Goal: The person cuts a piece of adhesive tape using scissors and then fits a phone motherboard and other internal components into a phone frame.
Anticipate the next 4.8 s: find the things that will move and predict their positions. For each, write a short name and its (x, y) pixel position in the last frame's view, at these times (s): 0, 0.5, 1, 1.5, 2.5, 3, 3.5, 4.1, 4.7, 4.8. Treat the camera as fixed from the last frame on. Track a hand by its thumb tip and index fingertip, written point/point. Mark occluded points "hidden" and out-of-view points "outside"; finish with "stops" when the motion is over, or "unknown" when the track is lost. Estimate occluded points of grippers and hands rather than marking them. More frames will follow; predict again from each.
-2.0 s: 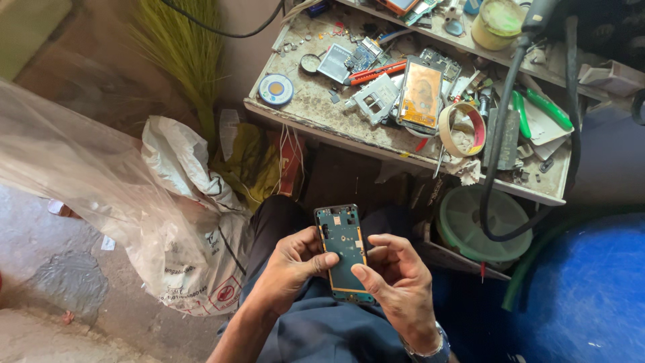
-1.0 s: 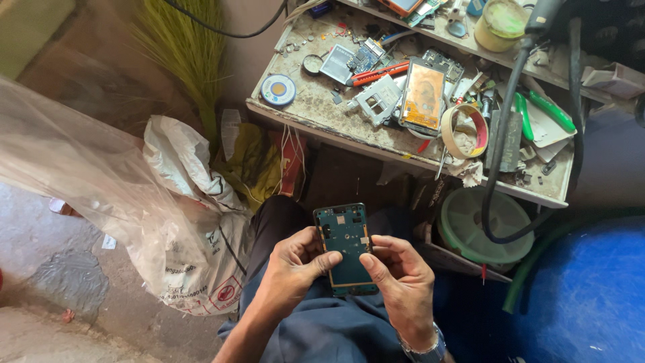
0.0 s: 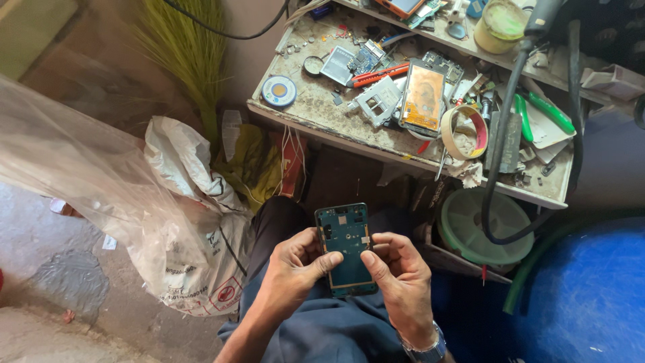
teal phone motherboard: (347, 249) (347, 248) (346, 248) (346, 249) (347, 240) (358, 256) stops
black phone frame: (346, 250) (346, 249) (345, 250) (345, 250) (345, 242) (357, 257) stops
left hand: (339, 257)/(342, 238) (338, 256)/(341, 239) (339, 257)/(341, 240) (339, 257)/(342, 239) (342, 248)/(311, 209) (348, 258)/(340, 232) (348, 256)/(342, 233) (342, 248)/(334, 235) (344, 249)/(336, 238) (344, 248)/(336, 240)
right hand: (367, 257)/(370, 240) (368, 256)/(371, 238) (366, 256)/(370, 238) (368, 257)/(371, 238) (358, 248)/(358, 228) (364, 249)/(359, 236) (365, 252)/(360, 240) stops

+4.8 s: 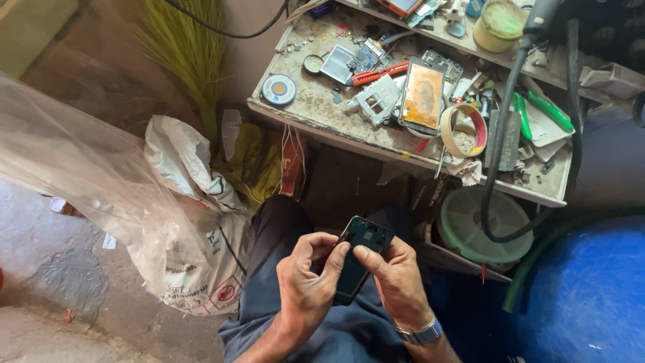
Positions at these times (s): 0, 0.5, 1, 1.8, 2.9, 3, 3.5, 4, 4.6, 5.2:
teal phone motherboard: (357, 259) (353, 257) (337, 245) (338, 245) (340, 244) (340, 244) (340, 244) (339, 241) (342, 253) (334, 257)
black phone frame: (356, 260) (353, 258) (336, 246) (337, 246) (340, 245) (340, 245) (339, 245) (339, 242) (342, 254) (334, 258)
left hand: (344, 247)/(336, 239) (340, 244)/(340, 230) (329, 239)/(327, 221) (329, 238)/(327, 217) (333, 238)/(330, 216) (333, 239)/(332, 217) (332, 239)/(329, 217) (331, 237)/(330, 218) (335, 253)/(341, 248) (338, 250)/(341, 247)

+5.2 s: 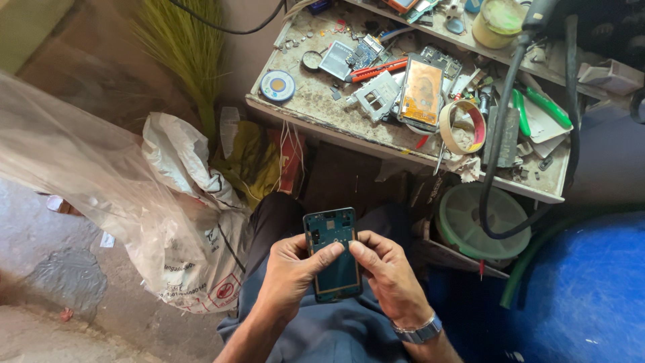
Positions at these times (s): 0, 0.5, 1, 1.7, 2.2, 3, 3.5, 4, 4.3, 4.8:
teal phone motherboard: (333, 254) (337, 220) (329, 197) (346, 181) (347, 171) (342, 188) (338, 190) (332, 154) (339, 149) (375, 134)
black phone frame: (333, 255) (337, 221) (330, 198) (346, 181) (347, 172) (342, 188) (338, 190) (332, 153) (338, 149) (332, 135)
left hand: (336, 248)/(340, 245) (341, 213)/(345, 214) (329, 188)/(336, 191) (327, 176)/(334, 184) (329, 164)/(335, 170) (339, 187)/(341, 187) (324, 179)/(336, 182) (316, 157)/(325, 161) (323, 152)/(333, 155) (308, 125)/(327, 130)
right hand: (356, 246)/(345, 243) (356, 206)/(350, 205) (358, 184)/(344, 184) (367, 189)/(361, 185) (367, 173)/(357, 174) (364, 173)/(360, 171) (367, 173)/(347, 170) (328, 200)/(360, 158) (337, 191)/(363, 155) (383, 178)/(389, 154)

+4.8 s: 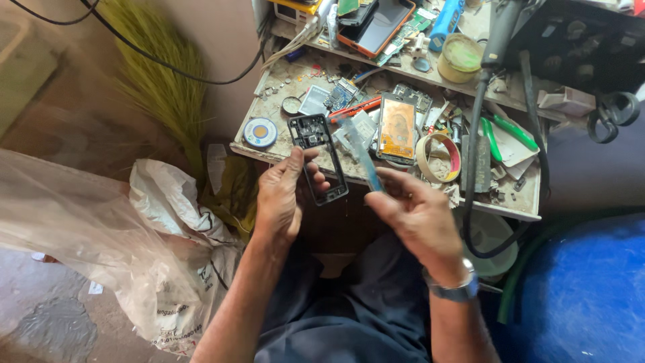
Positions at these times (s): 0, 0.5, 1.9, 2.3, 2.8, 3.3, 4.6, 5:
teal phone motherboard: (361, 156) (422, 160) (408, 155) (369, 185) (352, 211) (352, 220) (348, 217) (347, 217)
black phone frame: (319, 159) (321, 131) (334, 139) stops
left hand: (295, 152)/(314, 155) (301, 116)/(308, 141) (307, 114)/(295, 109) (330, 155)/(333, 149) (336, 216)/(340, 205) (346, 232)/(344, 216) (341, 259)/(346, 243) (338, 261)/(343, 242)
right hand: (372, 199)/(376, 175) (467, 181)/(412, 173) (412, 204)/(422, 170) (379, 222)/(403, 189) (379, 226)/(384, 205) (370, 229)/(370, 220) (361, 252)/(360, 240) (361, 251)/(360, 240)

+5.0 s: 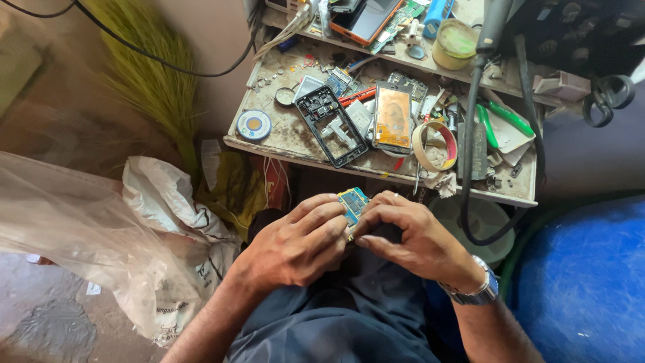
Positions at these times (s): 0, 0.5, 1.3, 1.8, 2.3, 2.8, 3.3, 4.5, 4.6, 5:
teal phone motherboard: (345, 210) (345, 214) (345, 216) (336, 205) (258, 220) (276, 228) (286, 218) (328, 212) stops
metal tweezers: (418, 175) (418, 175) (418, 175) hidden hidden hidden (452, 158) (383, 215) stops
left hand: (337, 254)/(342, 235) (334, 254)/(341, 230) (334, 254)/(341, 232) (317, 237)/(323, 216) (248, 226)/(231, 226) (271, 233)/(256, 232) (280, 227)/(266, 223) (316, 242)/(317, 232) stops
right hand: (360, 244)/(359, 232) (358, 244)/(354, 233) (360, 246)/(365, 235) (384, 203)/(385, 190) (370, 182)/(377, 179) (424, 178)/(430, 171) (471, 156)/(479, 141) (389, 210)/(382, 205) stops

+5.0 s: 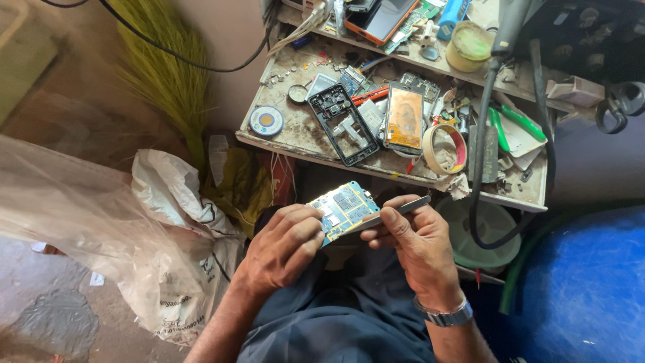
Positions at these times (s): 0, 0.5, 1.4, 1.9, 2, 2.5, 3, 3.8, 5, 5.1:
teal phone motherboard: (336, 214) (337, 223) (341, 226) (341, 230) (343, 230) (344, 229) (344, 230) (341, 234) (353, 240) (354, 239)
metal tweezers: (385, 216) (385, 223) (396, 223) (392, 231) (395, 235) (398, 241) (399, 241) (406, 239) (369, 303) (370, 303)
left hand: (321, 240)/(322, 233) (323, 238)/(319, 232) (332, 237)/(330, 232) (334, 242)/(330, 235) (334, 243)/(331, 236) (335, 245)/(330, 239) (333, 250)/(330, 243) (338, 258)/(333, 251) (341, 254)/(336, 244) (341, 254)/(337, 245)
right hand: (390, 211)/(384, 206) (398, 220)/(392, 214) (414, 223)/(407, 212) (400, 233)/(399, 221) (400, 236)/(399, 224) (403, 244)/(403, 235) (405, 246)/(404, 235) (417, 241)/(413, 228) (356, 259)/(351, 250) (356, 259)/(351, 250)

